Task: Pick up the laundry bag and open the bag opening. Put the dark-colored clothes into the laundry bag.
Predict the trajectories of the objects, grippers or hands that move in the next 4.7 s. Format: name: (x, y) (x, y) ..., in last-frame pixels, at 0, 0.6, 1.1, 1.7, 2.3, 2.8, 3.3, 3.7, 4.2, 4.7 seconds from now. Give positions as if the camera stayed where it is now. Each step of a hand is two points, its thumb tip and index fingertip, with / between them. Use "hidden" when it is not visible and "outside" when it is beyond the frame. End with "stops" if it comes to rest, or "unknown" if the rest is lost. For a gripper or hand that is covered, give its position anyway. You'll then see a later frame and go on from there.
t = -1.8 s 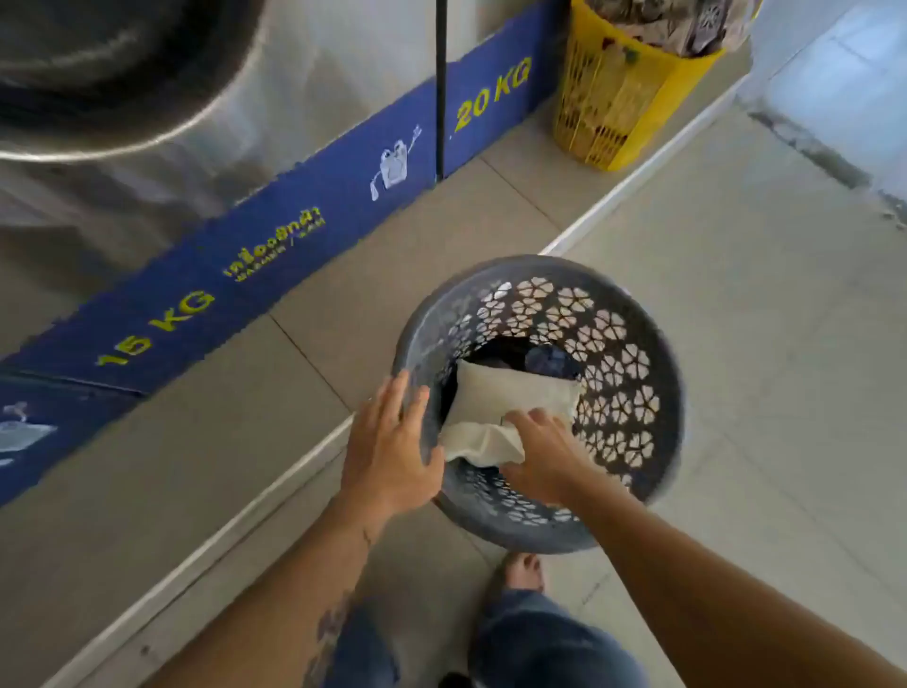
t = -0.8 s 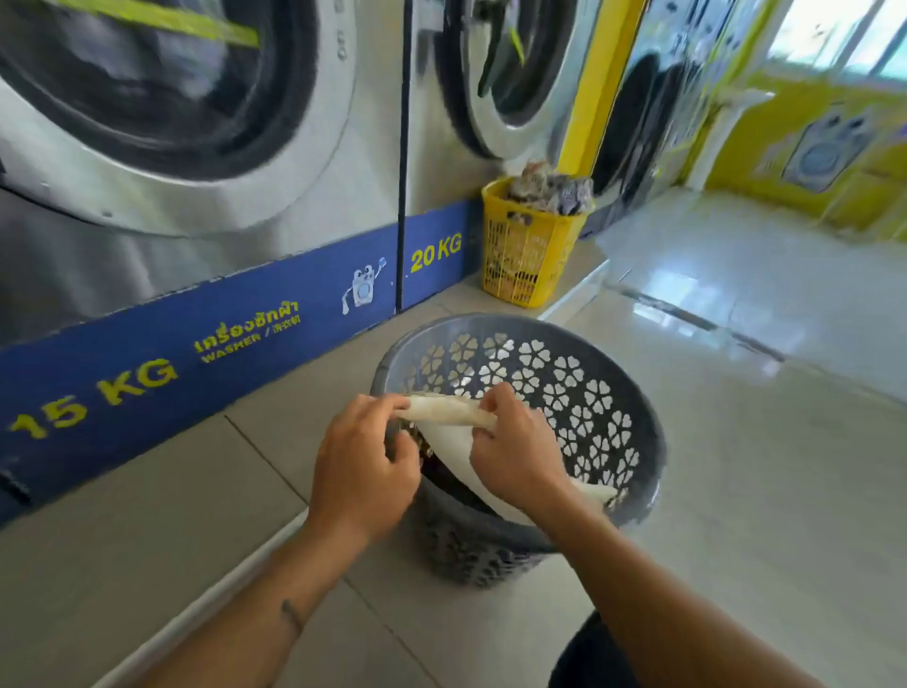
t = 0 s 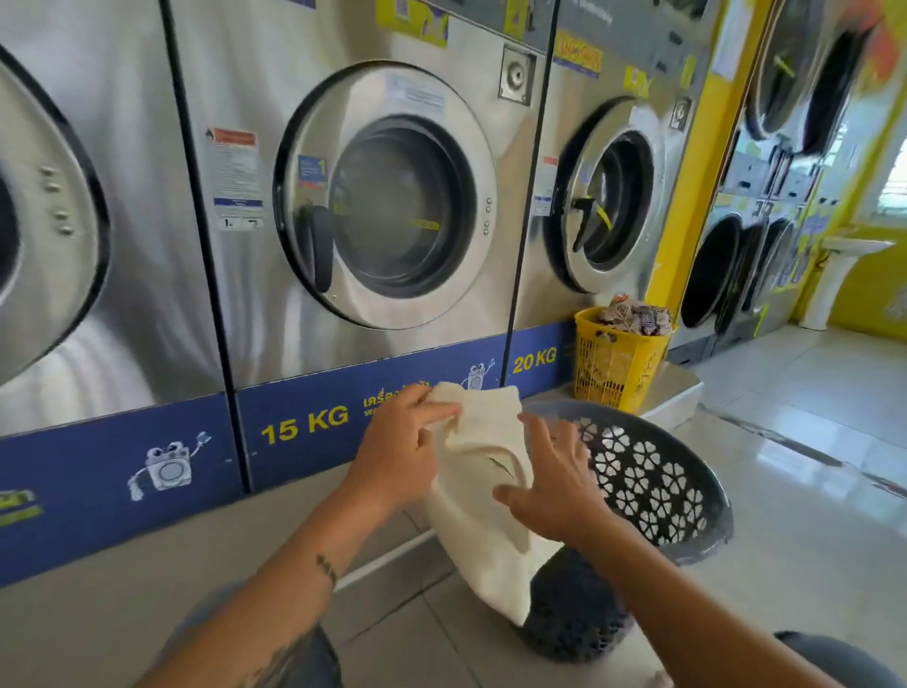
cream mesh laundry bag: (479, 496) (413, 568) (451, 543) (485, 540) (469, 518) (460, 514) (445, 516) (457, 517) (459, 520) (454, 528)
navy blue garment: (600, 530) (600, 530) (600, 530) (600, 530) (570, 536) (485, 477) (491, 506) (491, 491) (495, 513) (469, 508)
left hand: (416, 429)/(458, 405) (330, 469)/(392, 435) (440, 446)/(458, 431) (484, 438)/(493, 419) (460, 426)/(466, 415) (451, 414)/(459, 401) (461, 419)/(465, 408) (465, 417)/(467, 405) (463, 428)/(466, 416) (452, 427)/(464, 418)
right hand: (498, 490)/(519, 421) (452, 542)/(421, 502) (548, 480)/(523, 450) (559, 569)/(525, 522) (567, 488)/(549, 487) (502, 462)/(502, 440) (515, 492)/(508, 444) (506, 469)/(505, 451) (510, 506)/(496, 468) (466, 513)/(461, 498)

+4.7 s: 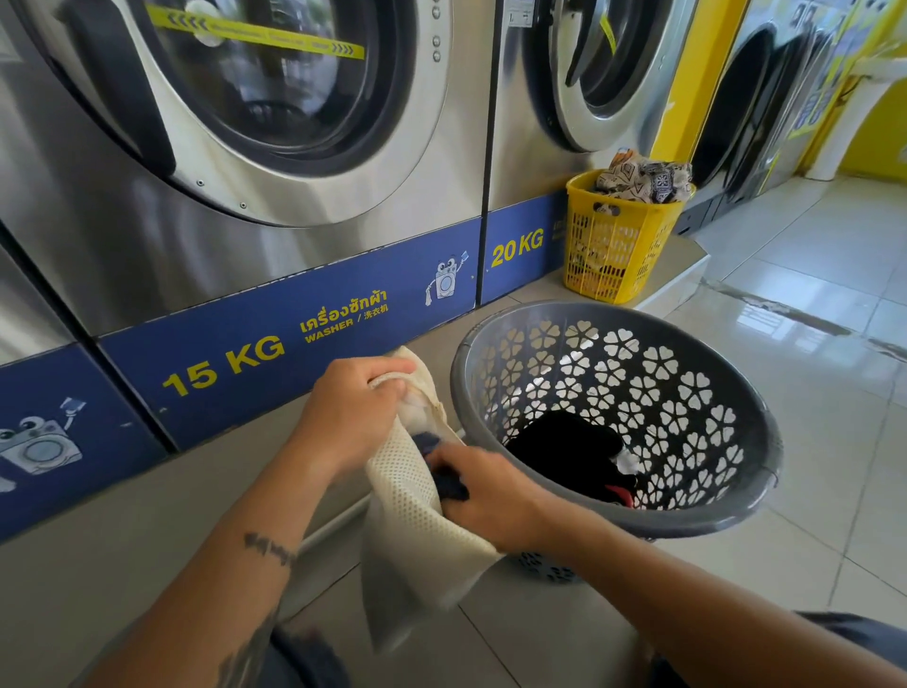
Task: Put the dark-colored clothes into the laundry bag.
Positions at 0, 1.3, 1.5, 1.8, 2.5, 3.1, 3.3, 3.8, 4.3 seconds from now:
cream mesh laundry bag: (414, 518) (448, 480) (431, 458) (425, 450) (415, 468) (391, 467) (399, 460) (397, 454) (408, 465)
navy blue garment: (439, 468) (459, 440) (462, 437) (457, 433) (437, 445) hidden hidden hidden hidden
black garment: (570, 454) (570, 454) (570, 454) (541, 459) (526, 379) (465, 377) (472, 407) (491, 383) (483, 426)
left hand: (396, 380)/(416, 362) (426, 367)/(436, 345) (426, 367)/(437, 350) (424, 357)/(436, 346) (385, 341)/(410, 325) (382, 340)/(404, 318) (389, 344)/(412, 320) (392, 333)/(411, 307) (392, 344)/(409, 322)
right hand: (427, 501)/(421, 476) (532, 448)/(519, 404) (540, 483)/(518, 434) (543, 500)/(526, 472) (520, 371)/(521, 364) (453, 428)/(444, 350) (457, 438)/(457, 374) (429, 494)/(423, 444) (489, 448)/(481, 403)

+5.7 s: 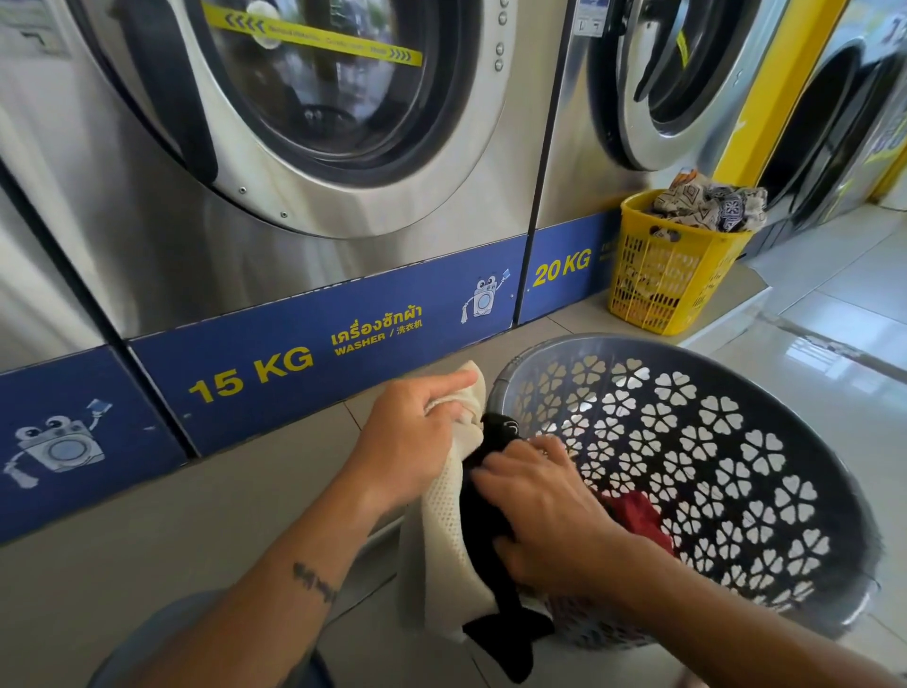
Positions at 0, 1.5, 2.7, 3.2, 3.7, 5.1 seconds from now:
cream mesh laundry bag: (442, 532) (434, 541) (436, 540) (431, 603) outside (359, 674)
black garment: (492, 546) (494, 511) (484, 508) (484, 589) (381, 644) (395, 611)
left hand: (454, 404)/(478, 370) (425, 401)/(451, 372) (417, 406)/(448, 376) (433, 460)/(457, 413) (338, 561)/(359, 514) (336, 546)/(370, 508)
right hand: (499, 535)/(482, 506) (519, 506)/(499, 453) (500, 542)/(475, 457) (479, 553)/(471, 561) (408, 671)/(377, 613) outside/(408, 613)

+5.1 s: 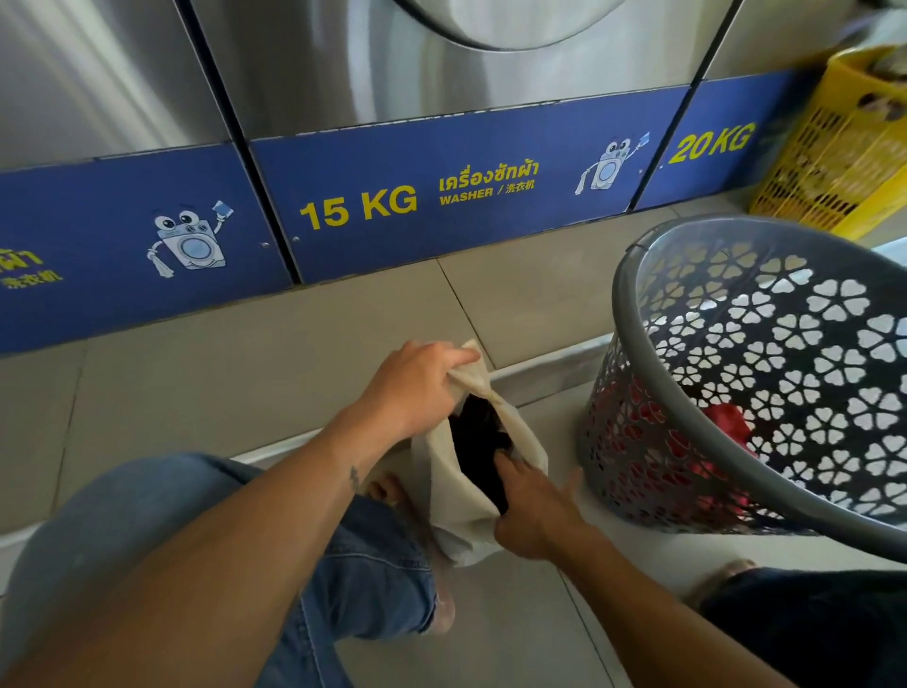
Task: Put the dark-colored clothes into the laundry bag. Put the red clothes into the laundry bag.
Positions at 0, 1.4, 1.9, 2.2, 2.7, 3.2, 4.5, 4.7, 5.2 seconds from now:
cream mesh laundry bag: (456, 482) (478, 490) (491, 476) (524, 484) (571, 444) (584, 417) (576, 429) (557, 420) (571, 421)
black garment: (479, 447) (496, 439) (511, 432) (546, 447) (588, 416) (608, 397) (627, 421) hidden hidden
red garment with white trim: (723, 426) (723, 426) (723, 426) (723, 426) (723, 426) (723, 426) (639, 352) (651, 388) (647, 396)
left hand: (446, 374)/(478, 349) (458, 394)/(484, 355) (471, 361)/(484, 338) (517, 354)/(532, 335) (555, 318)/(564, 302) (597, 306)/(606, 294) (602, 253)/(624, 234) (591, 263)/(609, 242) (577, 264)/(603, 236)
right hand: (497, 527)/(490, 452) (550, 490)/(535, 479) (563, 494)/(550, 491) (630, 407)/(602, 387) (719, 434)/(680, 392) (673, 460)/(654, 392) (630, 412)/(623, 370) (636, 436)/(590, 375) (653, 367)/(621, 305)

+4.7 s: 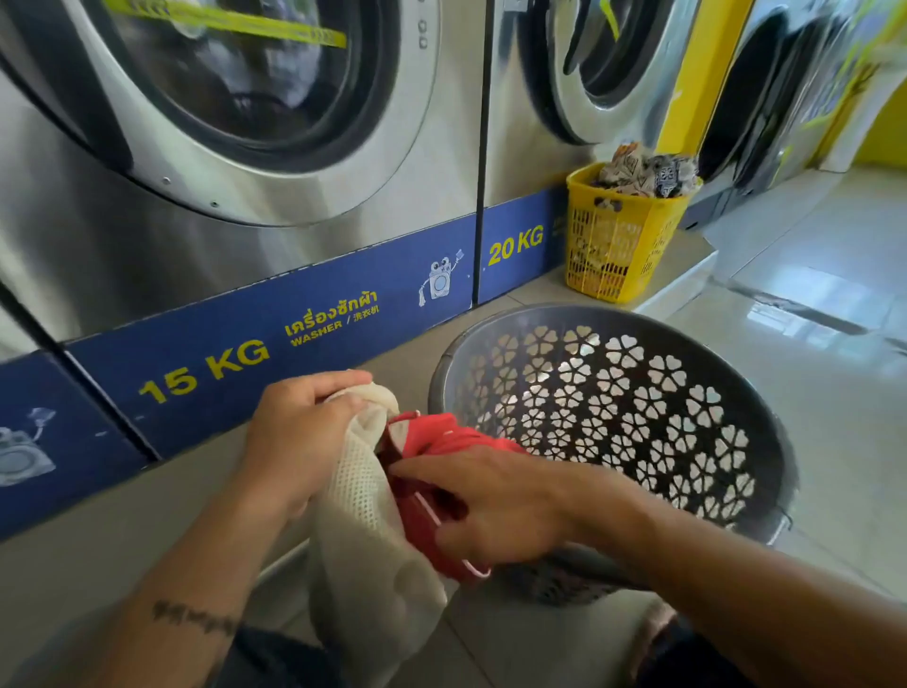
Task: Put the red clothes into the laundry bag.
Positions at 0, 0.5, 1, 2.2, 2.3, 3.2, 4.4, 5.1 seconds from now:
cream mesh laundry bag: (366, 546) (385, 541) (366, 539) (364, 543) (361, 540) (355, 539) (347, 564) (356, 591)
red garment with white trim: (437, 489) (457, 489) (435, 441) (405, 449) (409, 457) (397, 445) (418, 484) (408, 527)
left hand: (362, 397)/(378, 375) (357, 399)/(375, 369) (351, 395)/(365, 368) (346, 391)/(363, 364) (345, 393)/(361, 363) (345, 384)/(357, 360) (339, 412)/(356, 384) (351, 461)/(371, 435)
right hand: (435, 537)/(394, 490) (463, 460)/(425, 413) (454, 414)/(458, 399) (424, 459)/(418, 403) (415, 511)/(396, 461) (412, 434)/(428, 390) (407, 537)/(365, 490) (407, 524)/(388, 481)

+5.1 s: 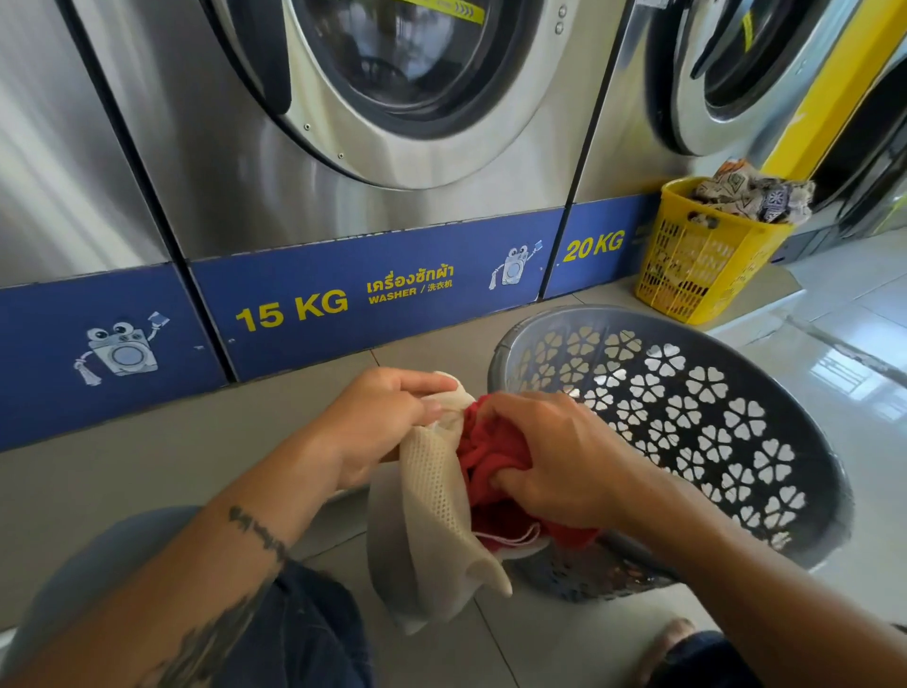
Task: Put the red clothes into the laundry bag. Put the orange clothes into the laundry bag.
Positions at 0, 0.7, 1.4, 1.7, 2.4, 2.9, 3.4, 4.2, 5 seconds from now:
cream mesh laundry bag: (429, 525) (367, 592) (371, 607) (375, 603) (416, 585) (444, 562) (441, 539) (455, 546) (430, 586)
black garment: hidden hidden hidden hidden hidden (485, 569) (481, 539) hidden hidden
red garment with white trim: (499, 475) (392, 521) (404, 541) (405, 543) (444, 532) (476, 515) (479, 501) (482, 513) (438, 516)
orange garment: hidden (603, 504) (603, 504) (603, 504) (603, 504) (603, 504) (593, 515) (578, 412) (511, 482)
left hand: (441, 410)/(461, 391) (342, 470)/(368, 444) (377, 506)/(405, 488) (381, 501)/(407, 478) (412, 476)/(427, 448) (450, 456)/(463, 425) (458, 459)/(474, 442) (459, 454)/(471, 442) (424, 468)/(432, 444)
right hand: (494, 474)/(479, 433) (373, 587)/(370, 528) (426, 548)/(416, 518) (420, 622)/(402, 556) (502, 492)/(468, 406) (594, 498)/(558, 441) (582, 555)/(542, 500) (580, 436)/(560, 385) (520, 487)/(509, 418)

